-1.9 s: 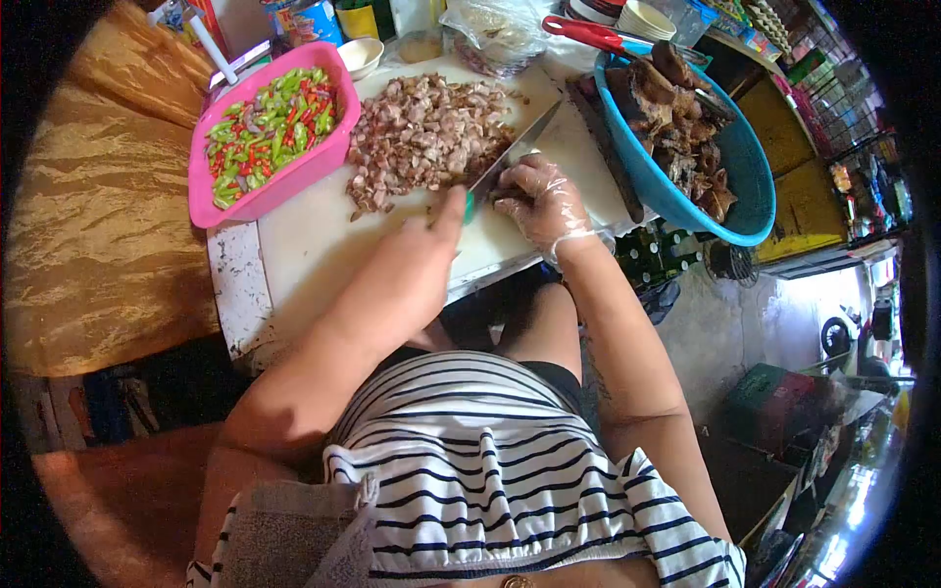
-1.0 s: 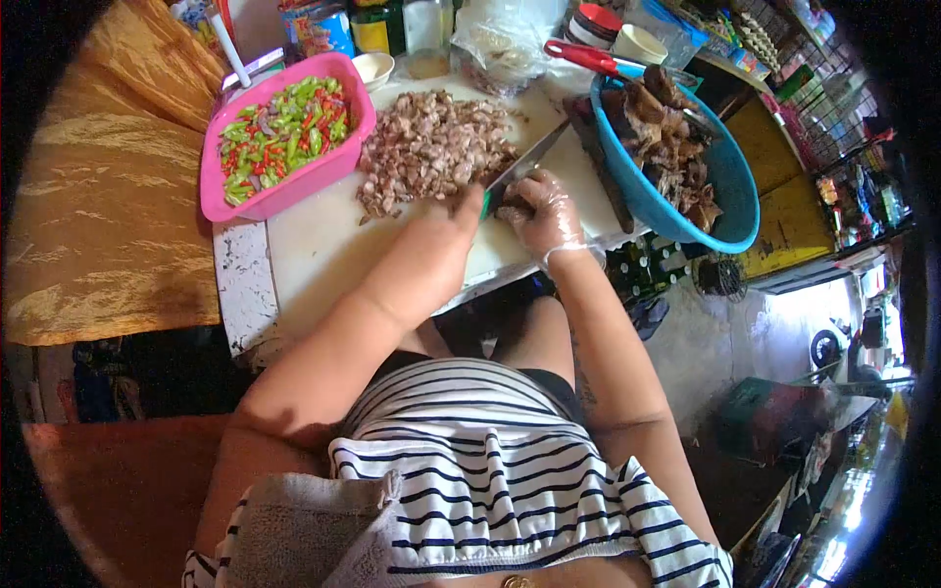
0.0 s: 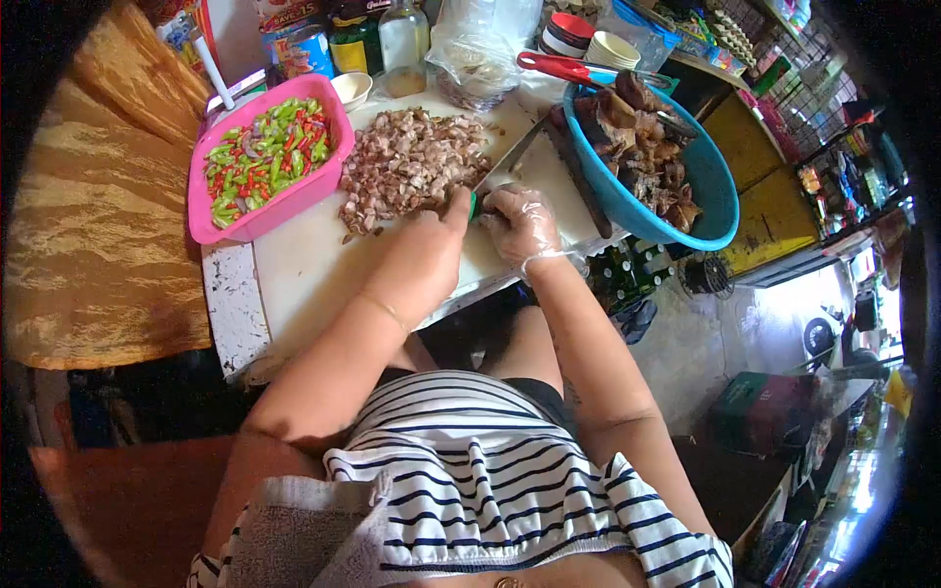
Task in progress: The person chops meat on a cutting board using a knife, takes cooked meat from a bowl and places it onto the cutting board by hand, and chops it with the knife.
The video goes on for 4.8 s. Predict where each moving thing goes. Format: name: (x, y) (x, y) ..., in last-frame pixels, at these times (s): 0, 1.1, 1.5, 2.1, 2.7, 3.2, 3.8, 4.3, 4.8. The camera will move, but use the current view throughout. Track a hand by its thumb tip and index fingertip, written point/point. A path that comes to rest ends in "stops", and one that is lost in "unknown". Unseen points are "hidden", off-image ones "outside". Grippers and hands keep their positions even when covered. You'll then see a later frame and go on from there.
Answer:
green-handled knife: (503, 166) (458, 192) (486, 195) (472, 207) (472, 213) (477, 209) (470, 185) (436, 191) (476, 213)
left hand: (446, 243)/(458, 197) (404, 279)/(405, 219) (432, 277)/(438, 225) (416, 299)/(428, 236) (411, 297)/(421, 238) (416, 292)/(428, 229) (426, 275)/(425, 214) (402, 288)/(392, 226) (403, 305)/(425, 242)
right hand: (485, 224)/(489, 204) (509, 249)/(509, 211) (488, 228)/(493, 208) (489, 223)/(496, 206) (489, 225)/(491, 210) (496, 227)/(497, 214) (486, 216)/(487, 198) (530, 195)/(518, 182) (499, 218)/(497, 205)

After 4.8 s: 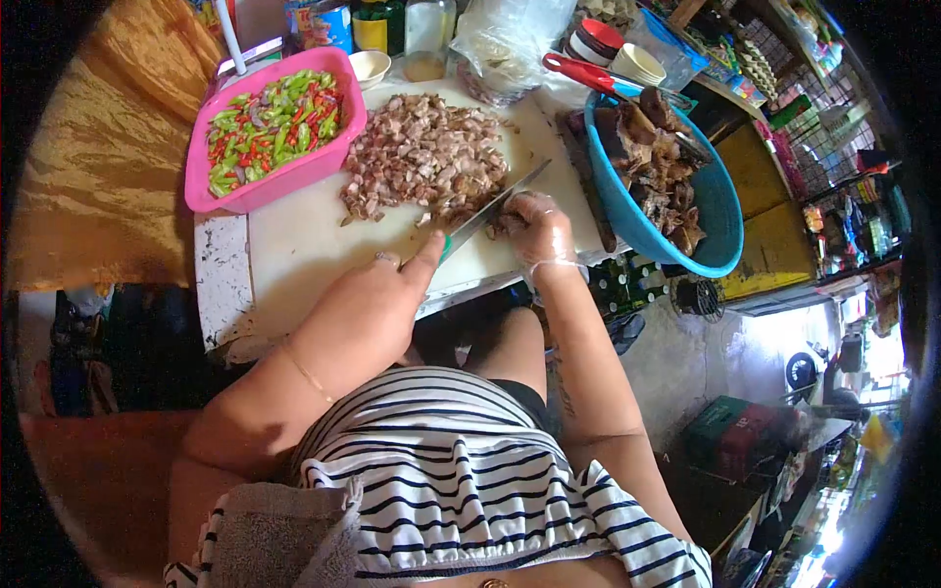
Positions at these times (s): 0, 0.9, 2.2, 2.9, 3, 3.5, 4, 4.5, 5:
green-handled knife: (485, 212) (355, 138) (355, 133) (357, 140) (359, 140) (358, 141) stops
folded brown meat chunk: hidden hidden hidden hidden hidden hidden hidden (675, 212) (725, 146)
left hand: (399, 298)/(429, 235) (332, 255)/(304, 205) (330, 256)/(309, 211) (333, 252)/(310, 205) stops
right hand: (505, 218)/(504, 205) (400, 190)/(398, 145) (607, 124)/(611, 106) (680, 224)/(683, 218) (686, 221)/(689, 215) (678, 231)/(679, 223) (675, 237)/(678, 233) (693, 208)/(698, 206) (762, 143)/(763, 150)

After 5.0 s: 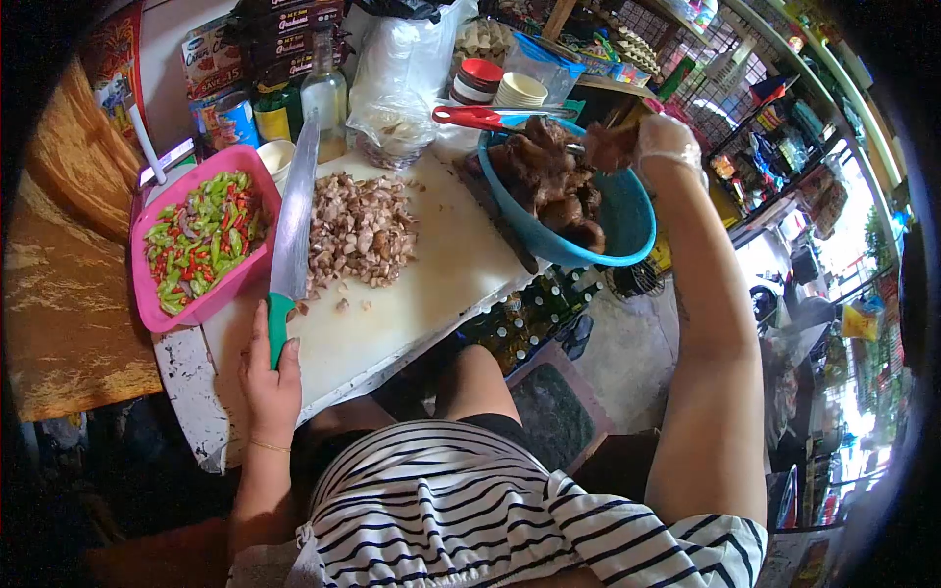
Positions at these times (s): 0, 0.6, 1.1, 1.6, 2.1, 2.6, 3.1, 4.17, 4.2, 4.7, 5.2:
folded brown meat chunk: (610, 147) (479, 104) (412, 202) (441, 221) stops
large glossy meat chunk: hidden hidden hidden (574, 219) (612, 127) (381, 165) (402, 192) stops
right hand: (646, 130)/(649, 134) (450, 119)/(457, 115) (430, 211)/(450, 188) (563, 241)/(559, 214) (595, 141)/(605, 107) (401, 173)/(402, 160) (563, 225)/(562, 210) (321, 229)/(330, 179) (306, 253)/(320, 188) (328, 251)/(321, 232) (358, 139)/(355, 135)

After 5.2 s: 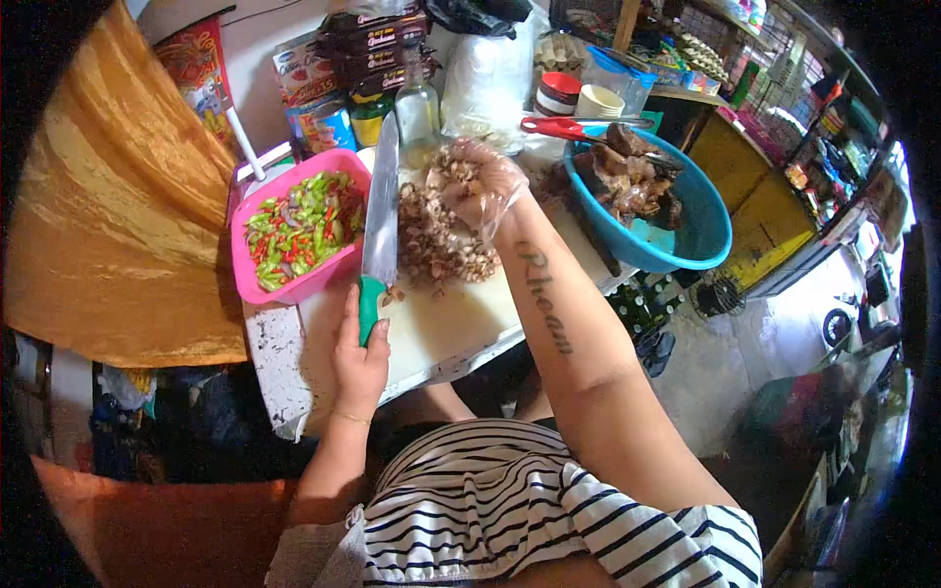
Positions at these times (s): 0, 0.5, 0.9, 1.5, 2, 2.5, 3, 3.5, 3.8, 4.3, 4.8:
green-handled knife: (379, 232) (386, 232) (386, 233) (385, 232) (387, 236) (384, 237) (367, 233) (357, 234) (363, 233) (365, 235) (370, 235)
chopped meat pile: (445, 220) (445, 239) (445, 239) (445, 239) (445, 239) (445, 239) (445, 239) (423, 225) (429, 223) (433, 231) (433, 231)
right hand: (455, 144)/(452, 141) (650, 168)/(641, 151) (685, 181)/(680, 168) (657, 251)/(653, 246) (669, 211)/(670, 204) (664, 221)/(667, 222) (453, 312)/(462, 230) (393, 263)/(393, 237) (433, 240)/(427, 222) (603, 127)/(598, 124) (679, 180)/(679, 172)

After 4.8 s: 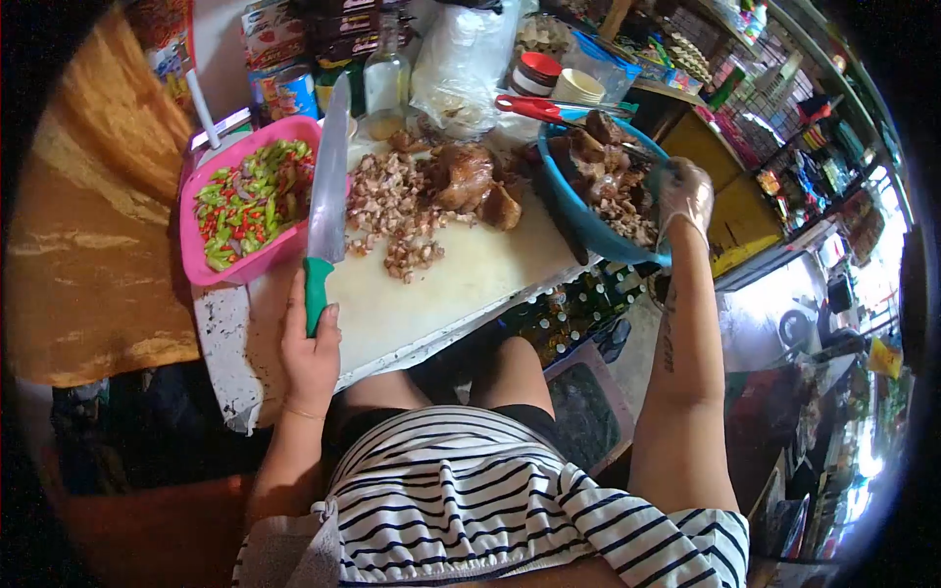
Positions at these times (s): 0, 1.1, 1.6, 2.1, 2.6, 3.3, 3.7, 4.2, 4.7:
green-handled knife: (326, 210) (304, 207) (303, 205) (304, 204) (306, 206) (313, 210) (317, 206) (321, 207) (326, 208)
chopped meat pile: (394, 210) (377, 231) (377, 236) (398, 241) (398, 241) (381, 234) (370, 230) (384, 240) (384, 240)
left hand: (333, 310)/(306, 270) (319, 309)/(284, 273) (321, 308)/(287, 271) (321, 307)/(288, 269) (321, 308)/(290, 272) (325, 310)/(292, 273) (328, 313)/(298, 276) (328, 311)/(298, 274) (330, 309)/(299, 267)
right hand: (657, 174)/(658, 166) (325, 227)/(343, 183) (374, 215)/(354, 198) (421, 130)/(416, 128) (627, 169)/(629, 152) (358, 268)/(361, 216) (371, 233)/(365, 214) (420, 136)/(414, 136) (650, 143)/(647, 138)

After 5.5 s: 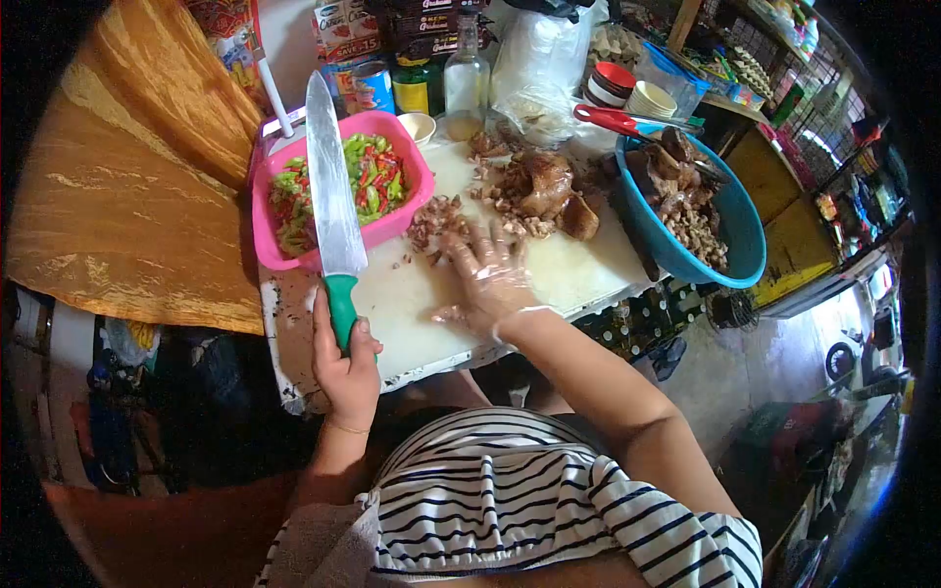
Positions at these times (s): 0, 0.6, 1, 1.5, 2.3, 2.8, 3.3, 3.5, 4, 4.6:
green-handled knife: (335, 213) (347, 217) (351, 218) (356, 217) (378, 220) (470, 319) (475, 286) (456, 286) (414, 236) (357, 222)
large glossy meat chunk: (543, 182) (543, 182) (543, 182) (544, 183) (547, 184) (548, 173) (564, 167) (549, 181) (546, 198) (546, 198)
chopped meat pile: (441, 231) (439, 206) (454, 233) (460, 238) (460, 238) (460, 238) (460, 238) (460, 238) (460, 233) (464, 186)
left hand: (362, 324)/(326, 288) (369, 322)/(335, 288) (370, 319)/(334, 284) (373, 322)/(341, 286) (381, 325)/(353, 290) (415, 386)/(421, 337) (420, 350)/(421, 301) (409, 352)/(407, 304) (384, 336)/(365, 290) (361, 327)/(334, 293)
right hand: (434, 310)/(452, 226) (399, 240)/(402, 204) (449, 237)/(447, 227) (559, 104)/(548, 108) (561, 187)/(576, 172) (545, 158)/(558, 152) (561, 175)/(576, 150) (559, 204)/(582, 165) (455, 263)/(479, 207) (423, 213)/(435, 173)

